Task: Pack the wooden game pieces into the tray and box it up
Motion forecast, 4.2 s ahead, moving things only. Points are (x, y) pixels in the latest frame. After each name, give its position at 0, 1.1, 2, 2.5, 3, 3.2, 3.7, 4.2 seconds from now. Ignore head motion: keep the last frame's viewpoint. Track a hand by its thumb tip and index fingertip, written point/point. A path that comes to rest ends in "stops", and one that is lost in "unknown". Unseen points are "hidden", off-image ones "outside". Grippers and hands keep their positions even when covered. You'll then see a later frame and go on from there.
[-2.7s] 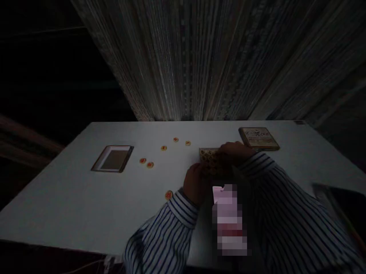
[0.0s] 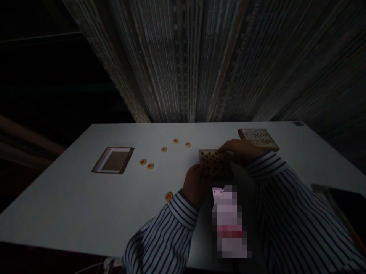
left hand: (208, 178)/(205, 166) (206, 189)/(204, 177) (207, 190)/(206, 177) (186, 194)/(187, 187) (132, 168)/(138, 168) (129, 162)/(133, 158) (138, 167)/(139, 158) (139, 164)/(140, 158)
right hand: (225, 155)/(217, 153) (236, 163)/(230, 158) (231, 168)/(226, 162) (216, 166)/(214, 165) (176, 165)/(179, 169) (167, 165)/(168, 169) (155, 166)/(155, 167) (154, 167)/(154, 167)

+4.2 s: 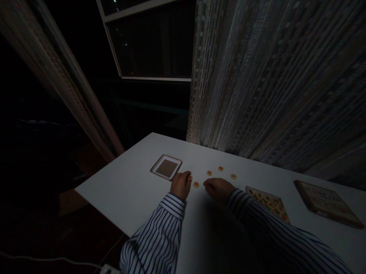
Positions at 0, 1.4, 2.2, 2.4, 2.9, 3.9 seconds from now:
round wooden game piece with red character: (189, 178) (192, 175) (214, 179) (226, 184) (254, 191) (297, 187)
left hand: (190, 178)/(191, 173) (192, 178)/(190, 169) (214, 184)/(212, 174) (226, 187)/(225, 179) (255, 194)/(255, 186) (299, 190)/(299, 182)
right hand: (207, 187)/(203, 187) (216, 189)/(210, 186) (262, 189)/(253, 183) (271, 194)/(260, 187) (292, 194)/(280, 190) (304, 186)/(296, 184)

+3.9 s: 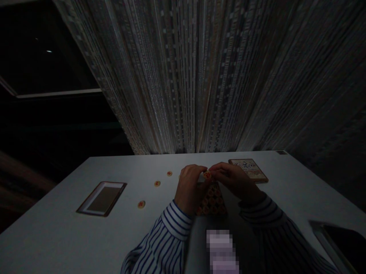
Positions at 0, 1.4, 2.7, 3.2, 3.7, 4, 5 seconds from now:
left hand: (209, 178)/(208, 171) (203, 176)/(202, 173) (204, 176)/(202, 173) (203, 174)/(202, 172) (202, 173)/(202, 172) (204, 179)/(203, 171) (203, 184)/(201, 179)
right hand: (211, 173)/(208, 173) (208, 177)/(204, 175) (207, 176)/(202, 174) (206, 176)/(203, 173) (204, 180)/(201, 172) (206, 179)/(202, 171) (204, 186)/(201, 177)

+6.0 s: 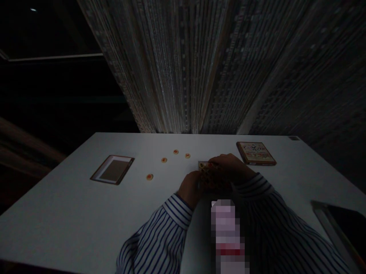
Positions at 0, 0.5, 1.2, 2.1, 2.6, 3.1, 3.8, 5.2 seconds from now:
right hand: (212, 170)/(209, 164) (210, 169)/(210, 168) (210, 170)/(211, 170) (211, 170)/(211, 171) (211, 171)/(211, 171) (212, 170)/(212, 171) (216, 166)/(212, 164) (228, 187)/(224, 178)

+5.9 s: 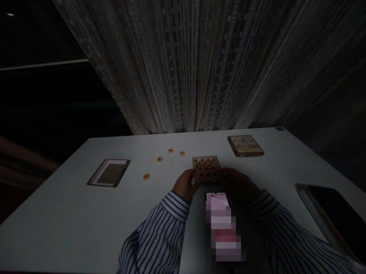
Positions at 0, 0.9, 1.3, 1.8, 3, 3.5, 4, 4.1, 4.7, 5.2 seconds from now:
round wooden game piece with red character: hidden hidden hidden hidden (164, 205) (164, 205) (165, 205) (165, 205) (163, 204) (169, 196)
left hand: (197, 183)/(197, 171) (196, 183)/(197, 171) (198, 182)/(197, 170) (184, 168)/(186, 165) (158, 200)/(157, 194) (167, 211)/(161, 196) (166, 210)/(164, 199) (167, 210)/(165, 200) (168, 207)/(164, 198) (173, 200)/(169, 191)
right hand: (220, 178)/(217, 172) (222, 180)/(218, 172) (222, 179)/(217, 171) (230, 172)/(226, 172) (215, 187)/(212, 185) (214, 187)/(213, 184) (205, 191)/(203, 188) (203, 190)/(203, 188) (205, 191)/(203, 189) (208, 186)/(208, 187)

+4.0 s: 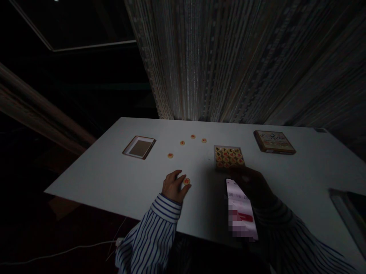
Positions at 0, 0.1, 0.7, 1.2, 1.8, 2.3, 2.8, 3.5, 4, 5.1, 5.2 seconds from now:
round wooden game piece with red character: (187, 181) (188, 182) (187, 180) (196, 172) (216, 154) (219, 155) (220, 152) (220, 150) (219, 151) (216, 151) (215, 150)
left hand: (188, 185)/(187, 176) (188, 186)/(187, 177) (191, 183)/(188, 175) (199, 176)/(196, 168) (221, 158)/(218, 151) (221, 159)/(219, 152) (221, 158)/(221, 152) (218, 153)/(219, 151) (216, 153)/(217, 150) (214, 151)/(214, 149) (213, 151)/(213, 149)
right hand: (231, 173)/(228, 172) (230, 172)/(228, 172) (231, 174)/(228, 173) (236, 170)/(233, 171) (242, 166)/(239, 165) (241, 159)/(237, 159) (222, 151)/(220, 156) (223, 150)/(221, 153) (221, 153)/(217, 154) (216, 152)/(214, 152) (215, 151)/(213, 152)

